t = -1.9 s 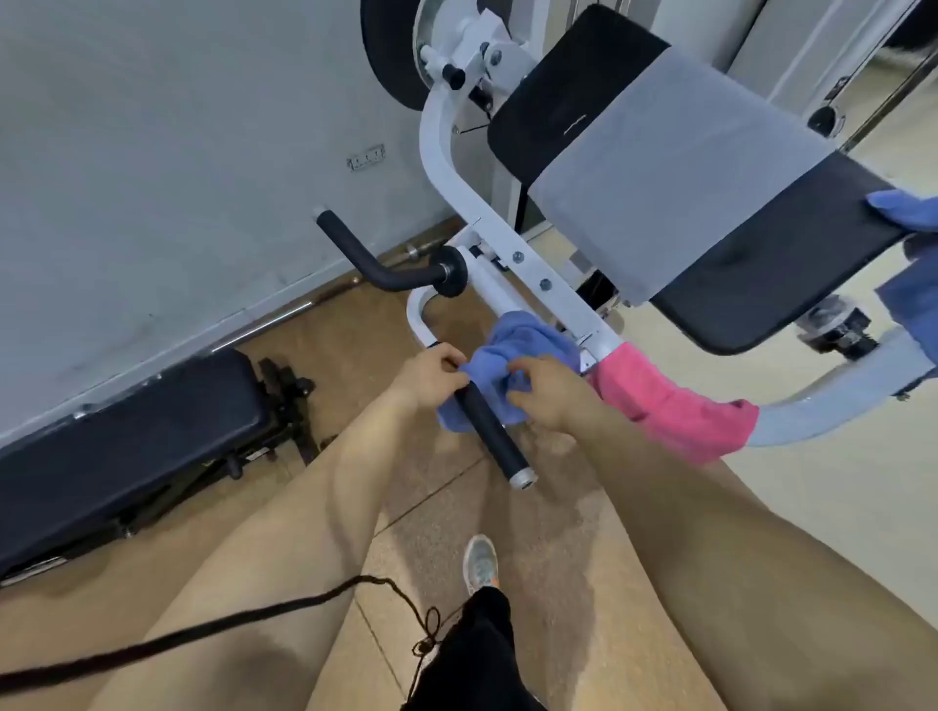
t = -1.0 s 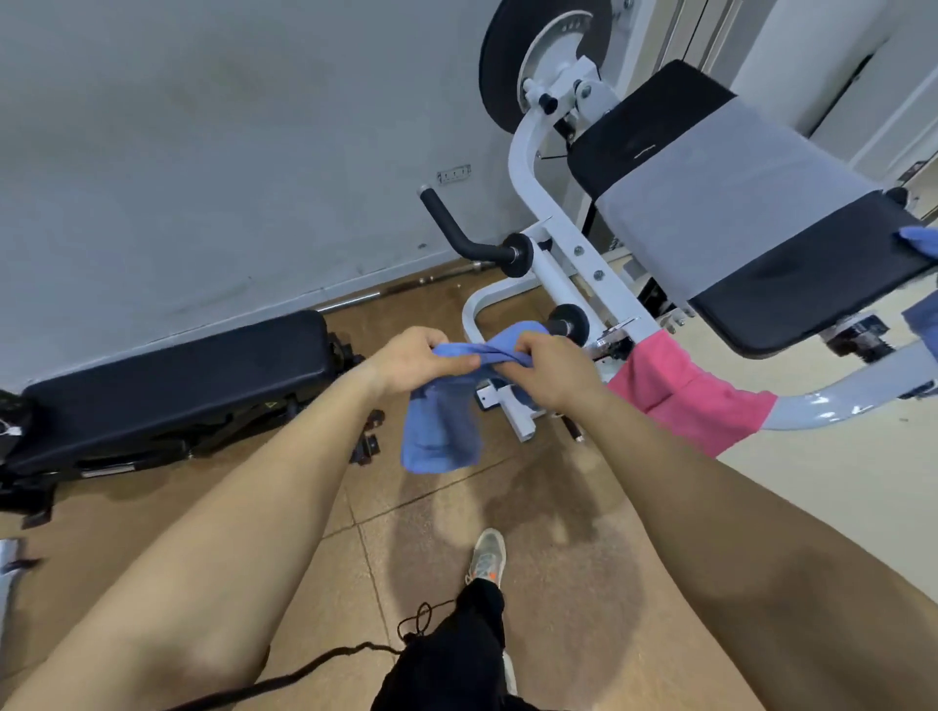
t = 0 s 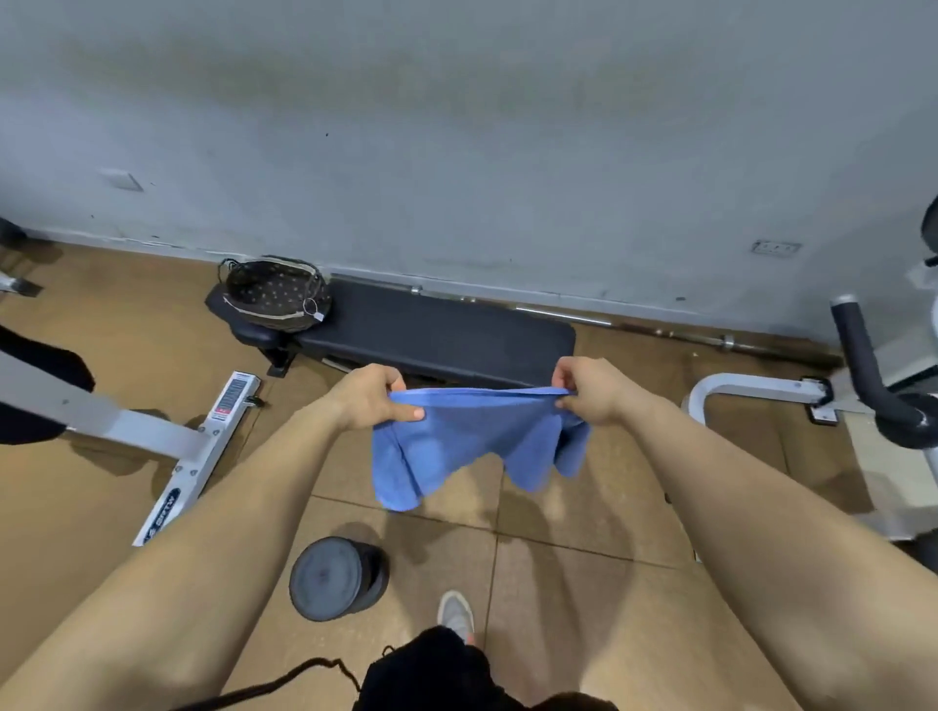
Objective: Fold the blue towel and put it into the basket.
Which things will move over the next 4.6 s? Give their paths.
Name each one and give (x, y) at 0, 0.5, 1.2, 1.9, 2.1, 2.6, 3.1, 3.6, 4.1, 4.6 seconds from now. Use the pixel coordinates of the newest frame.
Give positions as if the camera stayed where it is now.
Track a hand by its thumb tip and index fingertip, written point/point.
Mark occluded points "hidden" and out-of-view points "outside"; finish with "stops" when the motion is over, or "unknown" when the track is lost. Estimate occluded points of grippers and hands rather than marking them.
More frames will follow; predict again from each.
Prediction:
blue towel: (476, 430) (434, 310) (429, 213) (336, 294) (360, 308) (409, 333) (397, 326) (387, 329) (383, 331) (393, 333)
left hand: (423, 419)/(394, 405) (377, 312)/(362, 312) (372, 219)/(363, 222) (323, 272)/(308, 275) (352, 280)/(344, 286) (403, 285)/(397, 286) (371, 304)/(377, 295) (367, 299)/(358, 284) (379, 316)/(378, 301) (443, 331)/(452, 322)
right hand: (564, 403)/(563, 394) (511, 304)/(502, 305) (502, 226)/(495, 230) (433, 292)/(431, 298) (450, 283)/(449, 293) (478, 299)/(481, 305) (411, 323)/(424, 316) (388, 331)/(398, 314) (392, 328)/(403, 318) (476, 351)/(490, 344)

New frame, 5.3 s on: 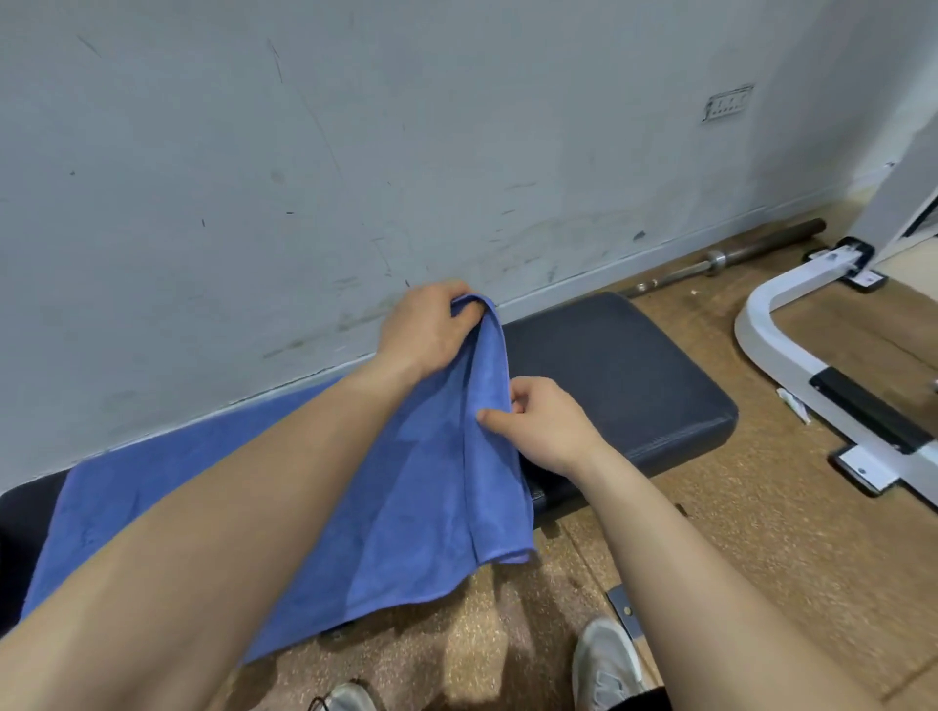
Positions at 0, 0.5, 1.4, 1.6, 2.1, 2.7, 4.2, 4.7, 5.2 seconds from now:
blue towel: (366, 506) (438, 478) (353, 457) (385, 497) (385, 497) (270, 560) (386, 470) (408, 475) (500, 439)
left hand: (473, 302)/(467, 321) (505, 294)/(515, 289) (525, 356)/(511, 316) (437, 400)/(423, 356) (102, 619)/(120, 560) (26, 659)/(13, 668) (106, 432)/(117, 444) (287, 318)/(294, 317) (499, 258)/(502, 258)
right hand: (482, 416)/(503, 422) (645, 374)/(642, 379) (519, 401)/(545, 355) (440, 426)/(464, 383) (224, 582)/(244, 502) outside/(80, 666) (275, 541)/(289, 535) (487, 463)/(505, 475) (656, 416)/(668, 432)

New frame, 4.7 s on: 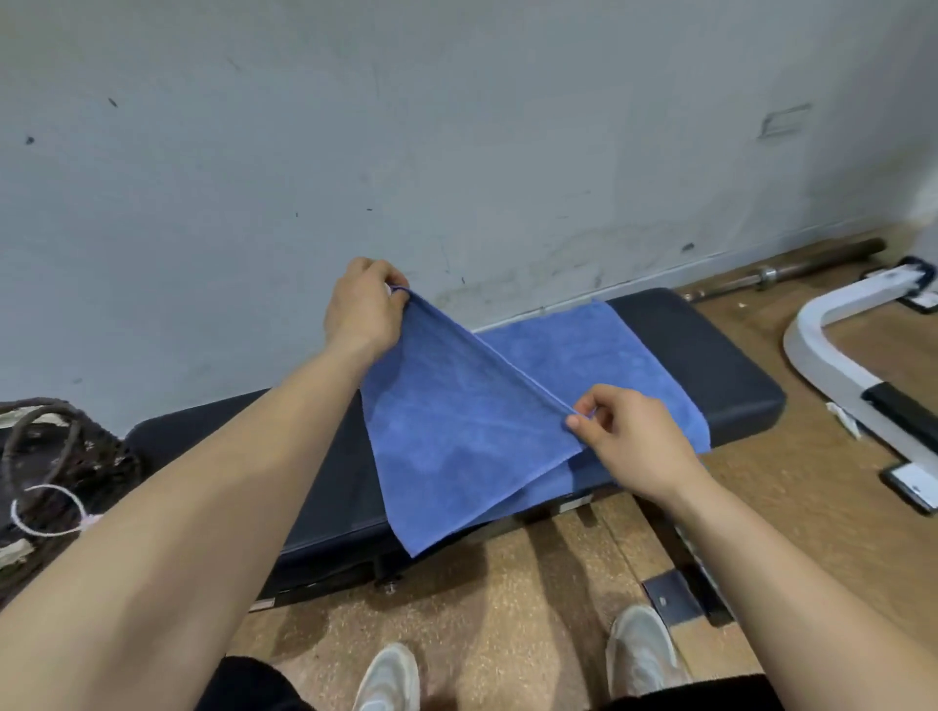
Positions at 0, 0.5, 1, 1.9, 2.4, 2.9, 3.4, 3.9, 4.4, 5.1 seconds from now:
blue towel: (491, 425) (567, 409) (571, 414) (571, 430) (557, 441) (553, 436) (564, 438) (580, 433) (525, 454) (495, 476)
left hand: (397, 286)/(401, 286) (577, 248)/(579, 249) (606, 293)/(600, 281) (584, 372)/(565, 358) (550, 364)/(546, 359) (571, 366)/(564, 356) (590, 404)/(572, 375) (465, 454)/(439, 442) (333, 403)/(294, 386) (279, 448)/(283, 439)
right hand: (565, 415)/(581, 426) (720, 390)/(731, 404) (710, 406)/(716, 388) (586, 356)/(579, 366) (579, 362)/(577, 373) (578, 359)/(573, 368) (583, 384)/(591, 379) (644, 348)/(655, 355) (687, 270)/(702, 275) (608, 322)/(624, 334)

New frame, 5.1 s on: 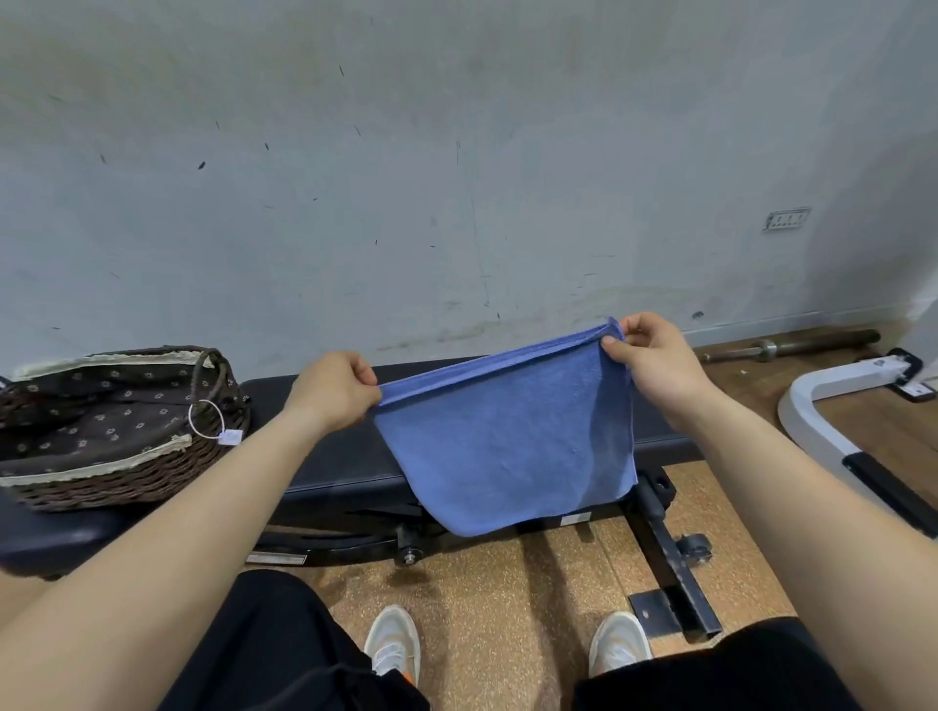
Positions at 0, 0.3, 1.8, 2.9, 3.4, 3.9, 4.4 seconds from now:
blue towel: (516, 432) (522, 437) (506, 380) (511, 405) (511, 408) (507, 410) (501, 421)
left hand: (367, 397)/(372, 391) (388, 394)/(397, 384) (421, 315)/(427, 316) (422, 439)/(421, 439) (501, 393)/(491, 367) (469, 393)/(459, 368) (418, 399)/(396, 381)
right hand: (604, 335)/(613, 342) (616, 339)/(627, 346) (580, 310)/(580, 314) (605, 432)/(603, 431) (523, 390)/(531, 362) (538, 400)/(558, 369) (522, 417)/(520, 395)

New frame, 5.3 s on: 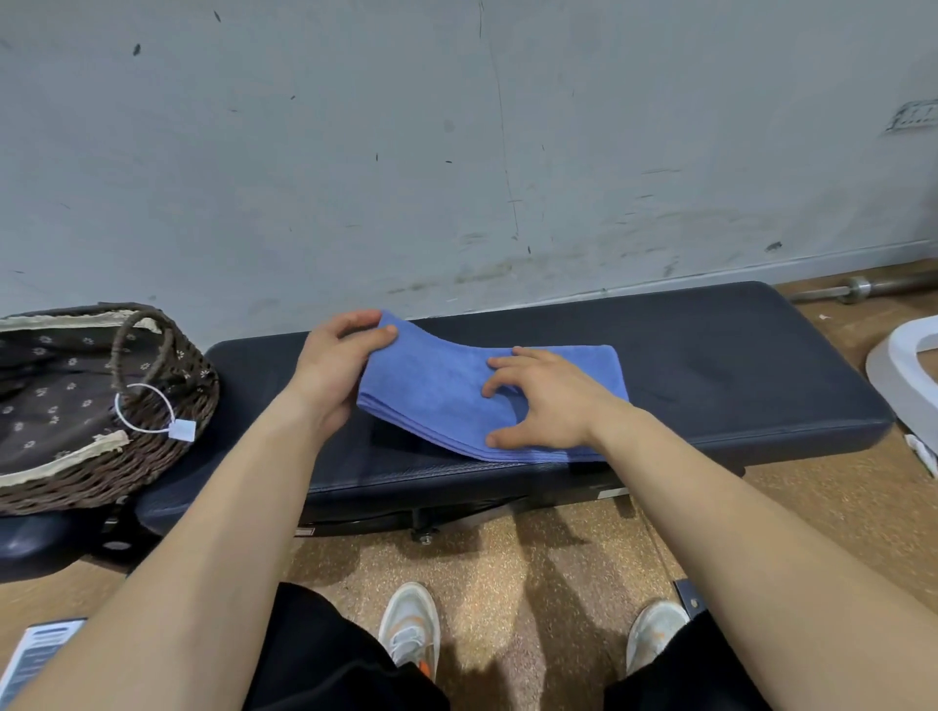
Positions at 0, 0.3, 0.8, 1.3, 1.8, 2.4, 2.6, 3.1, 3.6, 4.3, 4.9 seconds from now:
blue towel: (484, 396) (487, 396) (555, 410) (578, 410) (549, 403) (542, 398) (538, 400) (539, 398) (529, 411) (520, 385) (525, 404)
left hand: (395, 331)/(386, 320) (437, 313)/(430, 291) (571, 356)/(573, 327) (585, 344)/(598, 339) (539, 367)/(534, 333) (508, 353)/(492, 324) (510, 375)/(470, 358) (520, 360)/(511, 340) (494, 385)/(476, 383) (474, 363)/(472, 342) (465, 408)/(474, 391)
right hand: (487, 440)/(480, 389) (495, 410)/(497, 375) (596, 427)/(596, 377) (645, 359)/(629, 332) (568, 391)/(590, 341) (561, 383)/(582, 326) (544, 402)/(552, 344) (555, 369)/(552, 304) (561, 378)/(566, 372) (568, 364)/(567, 349) (593, 400)/(587, 387)

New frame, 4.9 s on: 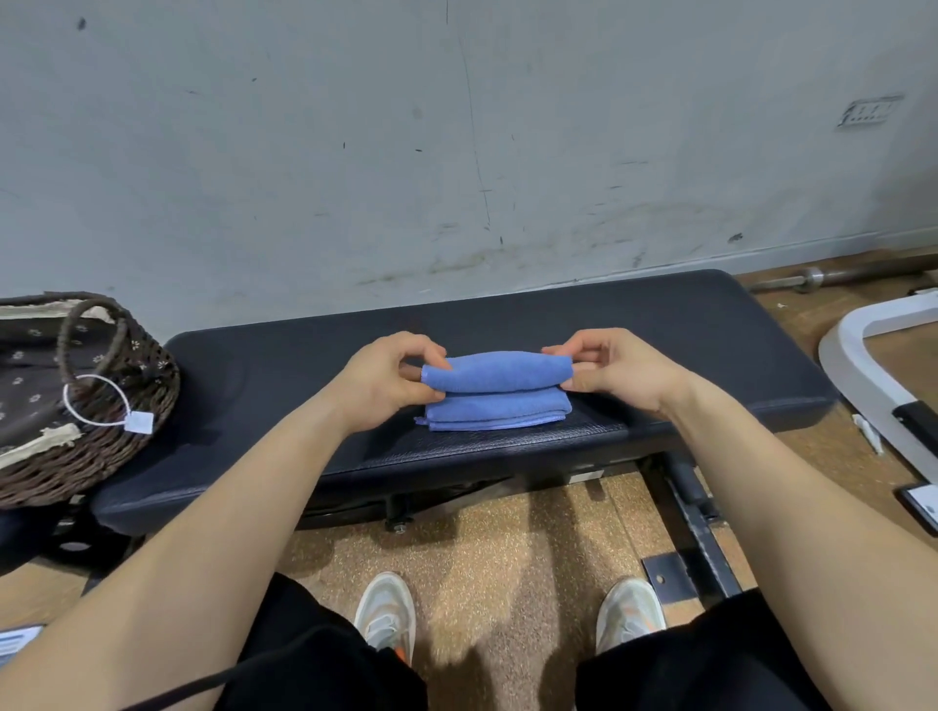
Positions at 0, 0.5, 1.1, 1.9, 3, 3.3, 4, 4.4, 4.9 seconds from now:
blue towel: (495, 390) (489, 398) (498, 398) (503, 403) (486, 404) (474, 407) (490, 407) (424, 431) outside
left hand: (437, 396)/(445, 378) (446, 431)/(448, 418) (496, 339)/(472, 345) (498, 363)/(485, 353) (465, 352)/(470, 351) (459, 321)/(457, 329) (498, 371)/(484, 366) (422, 406)/(399, 397) outside
right hand: (562, 385)/(556, 373) (502, 359)/(537, 350) (509, 386)/(526, 351) (521, 357)/(521, 341) (500, 340)/(501, 346) (501, 348)/(513, 334) (507, 351)/(511, 353) (439, 436)/(442, 397) outside

